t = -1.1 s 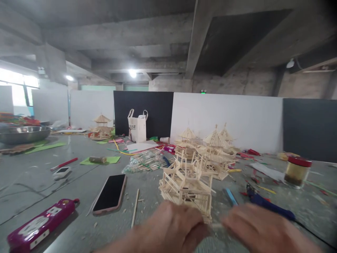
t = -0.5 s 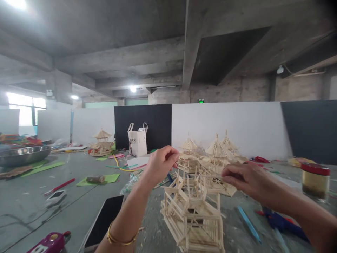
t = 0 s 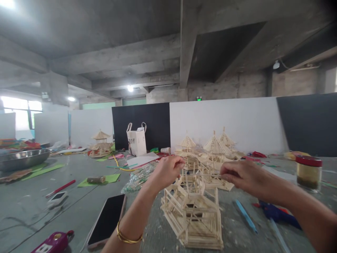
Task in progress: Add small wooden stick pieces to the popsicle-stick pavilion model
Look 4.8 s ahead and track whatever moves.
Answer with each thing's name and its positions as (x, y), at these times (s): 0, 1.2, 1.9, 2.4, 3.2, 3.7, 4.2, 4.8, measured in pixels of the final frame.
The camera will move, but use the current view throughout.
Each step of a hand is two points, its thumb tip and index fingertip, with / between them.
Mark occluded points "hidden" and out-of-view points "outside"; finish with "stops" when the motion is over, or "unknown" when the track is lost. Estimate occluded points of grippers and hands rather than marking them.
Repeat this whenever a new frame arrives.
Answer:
thin wooden stick: (205, 174) (203, 174) (204, 174) (203, 174) (203, 175) (198, 174) stops
left hand: (183, 164)/(187, 167) (184, 169)/(188, 172) (185, 170)/(191, 171) (188, 170)/(193, 171) (192, 174)/(194, 179) (192, 174)/(194, 176) (191, 172)/(194, 174) (191, 175)/(196, 179)
right hand: (221, 175)/(227, 183) (218, 174)/(227, 186) (218, 174)/(225, 185) (217, 174)/(225, 184) (215, 175)/(219, 183) (204, 175)/(205, 180) (204, 174)/(203, 180) (201, 174)/(201, 179)

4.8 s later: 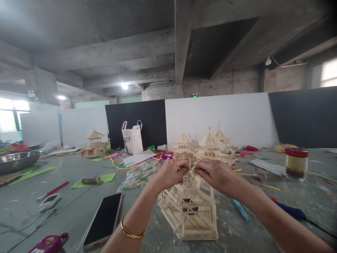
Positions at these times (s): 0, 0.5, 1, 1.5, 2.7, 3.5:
thin wooden stick: (192, 169) (192, 170) (191, 170) (191, 170) (198, 163) (244, 249)
left hand: (186, 171)/(191, 175) (181, 162)/(184, 164) (185, 167)/(189, 169) (185, 166)/(190, 167) (194, 166)/(198, 166) outside
right hand: (196, 170)/(196, 175) (197, 170)/(196, 175) (197, 170)/(196, 174) (197, 170)/(197, 175) (202, 168)/(203, 175) outside

